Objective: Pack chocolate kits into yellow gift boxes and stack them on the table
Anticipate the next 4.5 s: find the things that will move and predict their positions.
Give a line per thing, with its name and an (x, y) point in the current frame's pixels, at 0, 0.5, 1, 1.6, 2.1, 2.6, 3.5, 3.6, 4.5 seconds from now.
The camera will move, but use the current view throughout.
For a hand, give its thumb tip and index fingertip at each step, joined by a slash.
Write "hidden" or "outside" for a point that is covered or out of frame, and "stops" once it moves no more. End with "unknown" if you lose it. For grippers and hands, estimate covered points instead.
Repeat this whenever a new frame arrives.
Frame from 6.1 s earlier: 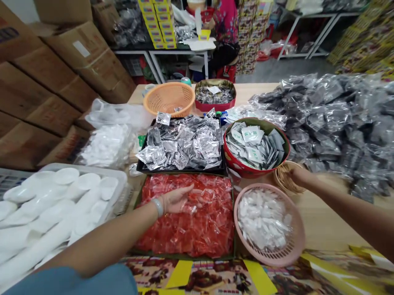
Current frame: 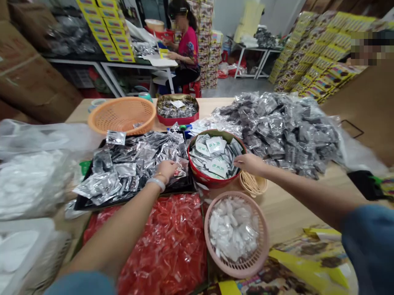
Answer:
white sachet with green print: hidden (241, 148) outside (325, 235) stops
handful of silver and red sachets: (175, 170) (259, 204) (372, 250) (349, 237) hidden hidden hidden hidden hidden
handful of silver and red sachets: hidden hidden hidden hidden (159, 219) (151, 222) (145, 227) (147, 214) (162, 171)
right hand: (232, 164)/(233, 164) (244, 151)/(242, 154) outside (367, 261)/(346, 239) unknown

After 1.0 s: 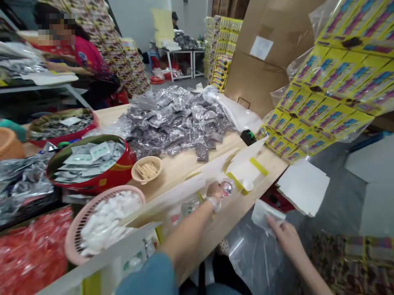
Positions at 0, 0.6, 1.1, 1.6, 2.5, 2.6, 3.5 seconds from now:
white sachet with green print: (266, 216) (213, 192) stops
handful of silver and red sachets: (226, 188) (217, 187) hidden hidden hidden hidden hidden
left hand: (227, 184)/(227, 190) outside (3, 259)/(17, 254) outside/(19, 245) outside outside outside
right hand: (267, 217)/(267, 226) (224, 198)/(217, 188) unknown

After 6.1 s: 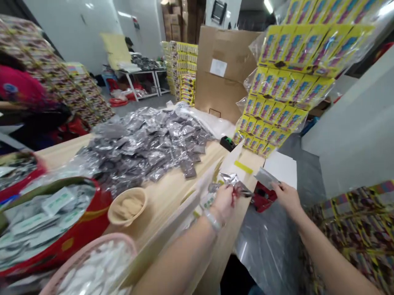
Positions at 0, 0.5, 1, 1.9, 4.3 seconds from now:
white sachet with green print: (266, 178) (236, 168) (232, 175) stops
handful of silver and red sachets: (234, 185) (245, 163) hidden hidden hidden
bunch of dark chocolate packets: hidden hidden (181, 137) (156, 150) hidden
left hand: (232, 186)/(237, 189) (241, 163)/(239, 166) unknown
right hand: (271, 184)/(272, 192) (243, 173)/(237, 166) (227, 139)/(221, 142) (185, 152)/(172, 142) (176, 164)/(173, 165)

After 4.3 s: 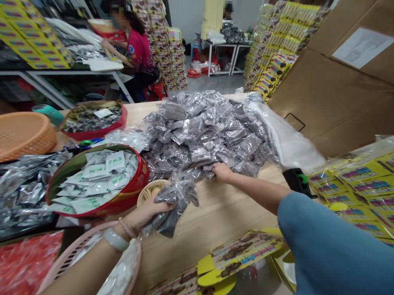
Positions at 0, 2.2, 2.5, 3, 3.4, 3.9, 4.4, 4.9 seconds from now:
dark chocolate packet: (208, 170) (299, 240) stops
dark chocolate packet: hidden outside (281, 278) (255, 275) stops
right hand: (217, 177)/(214, 176) outside outside/(290, 294) unknown

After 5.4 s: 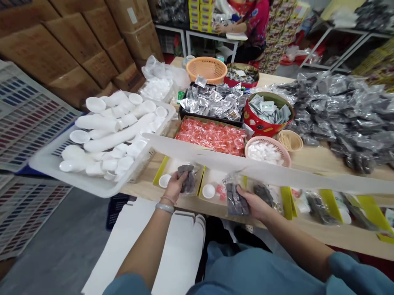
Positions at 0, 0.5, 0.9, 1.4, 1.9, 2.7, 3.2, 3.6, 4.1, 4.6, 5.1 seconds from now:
yellow gift box: (387, 220) (387, 220) (387, 220) (387, 220) (387, 220) outside outside outside outside outside outside
bunch of dark chocolate packets: (187, 178) (190, 176) (192, 174) (195, 175) hidden hidden hidden hidden hidden hidden hidden
dark chocolate packet: (236, 199) (237, 200) (228, 188) (228, 190) hidden hidden hidden hidden hidden hidden hidden
left hand: (188, 169)/(188, 171) (209, 183)/(203, 173) (198, 181)/(198, 173) (197, 182)/(192, 171) (372, 234)/(369, 224) (378, 214)/(373, 203) outside (383, 233)/outside outside outside outside
right hand: (235, 188)/(232, 190) (241, 186)/(236, 189) (236, 180)/(234, 178) (225, 198)/(222, 183) outside outside outside outside outside outside outside

